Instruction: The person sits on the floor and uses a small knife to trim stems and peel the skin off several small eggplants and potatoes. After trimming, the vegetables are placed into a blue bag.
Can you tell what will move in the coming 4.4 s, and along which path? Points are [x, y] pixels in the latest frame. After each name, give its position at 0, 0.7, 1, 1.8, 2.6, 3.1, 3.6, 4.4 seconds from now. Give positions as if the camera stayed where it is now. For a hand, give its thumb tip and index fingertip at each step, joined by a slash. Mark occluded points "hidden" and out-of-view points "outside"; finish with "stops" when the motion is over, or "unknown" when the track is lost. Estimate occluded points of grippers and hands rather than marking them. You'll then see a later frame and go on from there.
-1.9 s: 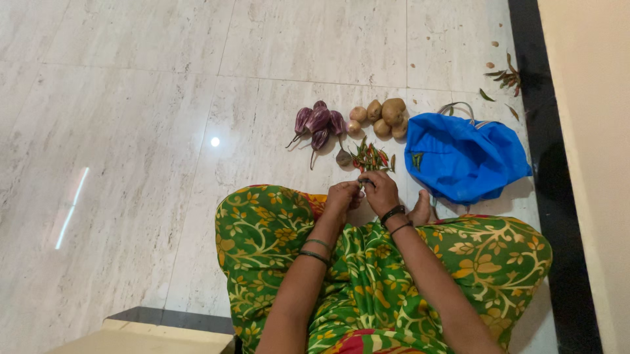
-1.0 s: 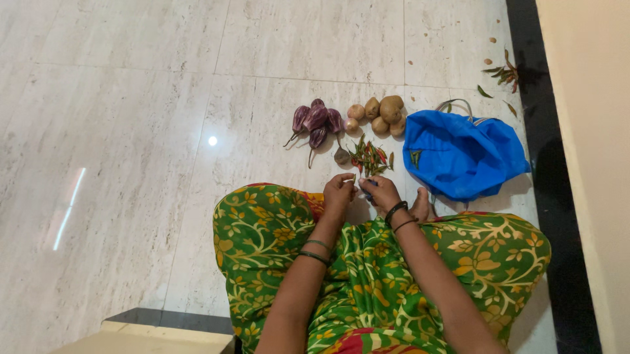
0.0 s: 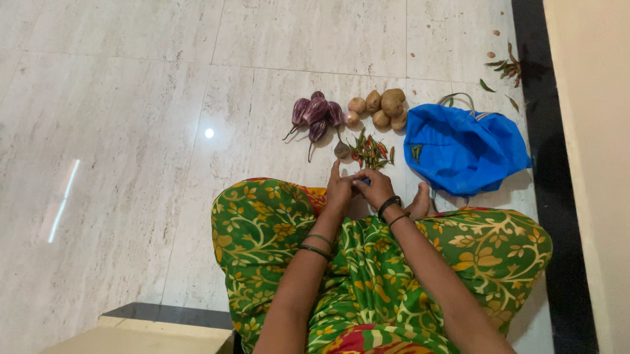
green chili: hidden hidden hidden [355, 181] [356, 179] [357, 183] [347, 173] [343, 169]
left hand: [350, 176]/[339, 159] [346, 178]/[345, 168] [351, 182]/[350, 175] [347, 179]/[350, 177] [355, 179]/[356, 181] [356, 182]/[360, 181] [346, 174]/[345, 167] [343, 170]/[344, 161]
right hand: [354, 182]/[357, 176] [413, 145]/[416, 143] [417, 150]/[421, 152] [364, 181]/[357, 172] [361, 182]/[360, 175] [361, 180]/[362, 173] [361, 179]/[359, 171] [372, 171]/[370, 165]

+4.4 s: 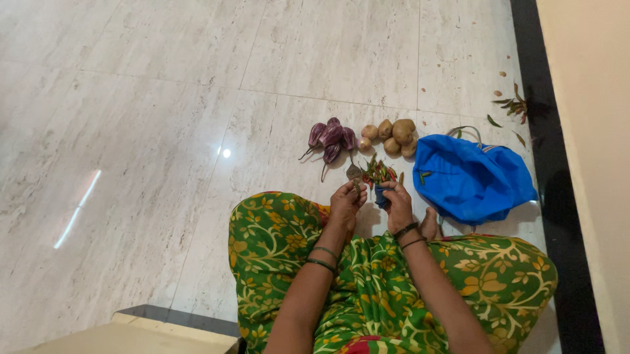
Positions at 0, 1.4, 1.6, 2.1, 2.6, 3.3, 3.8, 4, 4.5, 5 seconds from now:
small dark blue cutter: [382, 195] hidden hidden hidden [380, 196] [412, 187] [382, 194] stops
left hand: [357, 189]/[358, 180] [368, 207]/[365, 199] [368, 204]/[368, 197] [359, 194]/[362, 195] [370, 200]/[370, 199] [371, 198]/[374, 191] [375, 196]/[380, 189] [376, 198]/[376, 193] [371, 196]/[372, 191] [366, 194]/[369, 189]
right hand: [385, 191]/[383, 185] [434, 175]/[432, 172] [423, 163]/[424, 161] [369, 202]/[370, 199] [372, 197]/[373, 191] [409, 185]/[410, 175] [381, 194]/[377, 188] stops

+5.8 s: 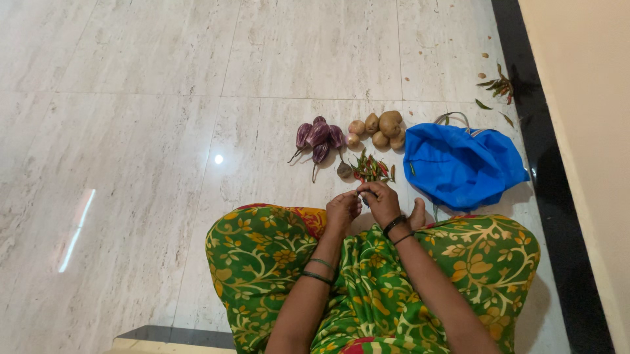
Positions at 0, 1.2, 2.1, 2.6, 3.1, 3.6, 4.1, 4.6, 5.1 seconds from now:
green chili: [412, 168] [412, 168] [379, 180] [361, 187] [354, 193] [353, 192] [351, 190] [352, 197] [354, 199]
right hand: [363, 194]/[360, 188] [363, 204]/[360, 197] [413, 170]/[419, 170] [364, 192]/[365, 190] [360, 197]/[356, 192] stops

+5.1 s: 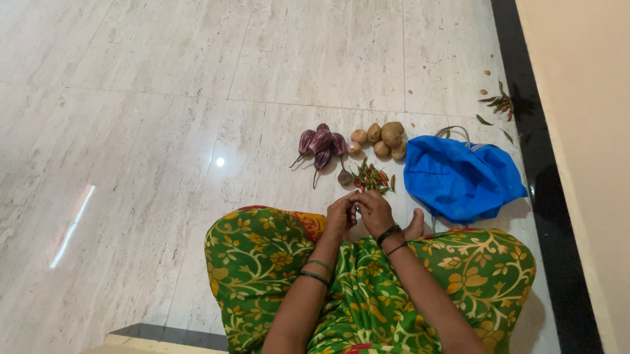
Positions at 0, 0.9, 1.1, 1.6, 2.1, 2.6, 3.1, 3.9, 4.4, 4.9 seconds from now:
left hand: [349, 198]/[357, 192] [351, 204]/[356, 191] [356, 204]/[361, 195] [359, 206]/[361, 196] [360, 206]/[361, 196] [359, 206]/[361, 194] [360, 205]/[362, 191] [354, 202]/[360, 193] [349, 203]/[358, 201] [355, 203]/[348, 191]
right hand: [360, 202]/[354, 197] [360, 203]/[353, 198] [366, 196]/[363, 190] [367, 197]/[363, 191] [367, 196]/[364, 191] [368, 196]/[363, 190] [368, 194]/[364, 188] [364, 202]/[357, 196] [361, 203]/[355, 199] [360, 208]/[356, 205]

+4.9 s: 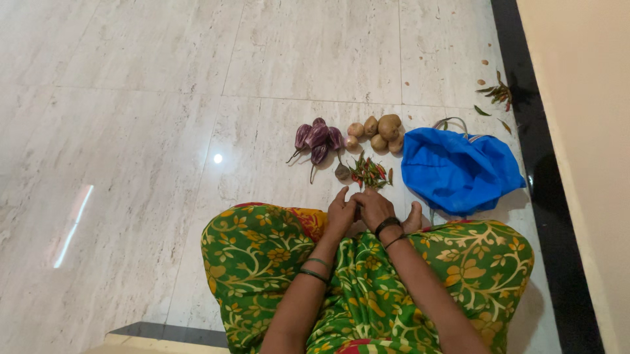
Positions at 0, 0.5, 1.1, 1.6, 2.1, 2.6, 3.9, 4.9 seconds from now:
small dark blue cutter: hidden hidden [347, 211] [360, 206] stops
bunch of green and red chilies: [368, 172] [368, 172] [368, 172] [371, 173] [364, 171] [374, 166] [420, 151] [437, 137]
left hand: [353, 200]/[346, 188] [349, 202]/[340, 192] [332, 172]/[328, 162] [372, 195]/[366, 181] [365, 192]/[359, 168] [364, 187]/[364, 162] [350, 169]/[349, 162] [340, 174]/[337, 164]
right hand: [358, 205]/[353, 202] [382, 174]/[376, 166] [347, 220]/[343, 211] [383, 198]/[374, 169] [367, 185]/[358, 169] [376, 203]/[384, 166] [418, 163]/[419, 157] [358, 187]/[357, 176]

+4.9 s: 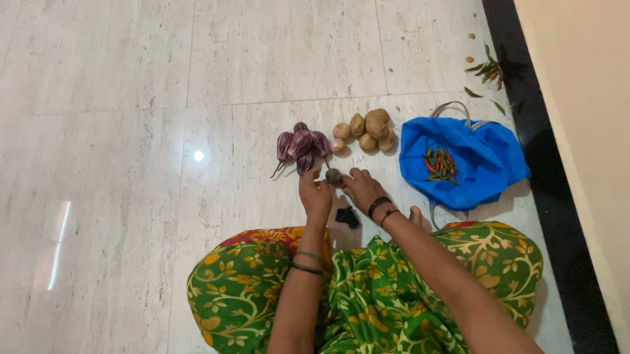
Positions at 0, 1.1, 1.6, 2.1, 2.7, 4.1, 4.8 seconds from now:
blue cloth bag: [463, 160] [459, 158] [447, 155] stops
small dark beetroot: [334, 177] [329, 175] [330, 176] [352, 180] hidden [430, 138] [430, 138]
left hand: [323, 180]/[318, 169] [336, 193]/[338, 174] [335, 190]/[339, 171] [353, 184]/[341, 167] [361, 185]/[355, 173] [357, 180]/[354, 170] [349, 175]/[345, 163]
right hand: [344, 191]/[342, 179] [397, 168]/[390, 158] [413, 163]/[409, 157] [360, 189]/[348, 167] [431, 140]/[429, 134] [353, 158]/[360, 139] [379, 162]/[370, 142]

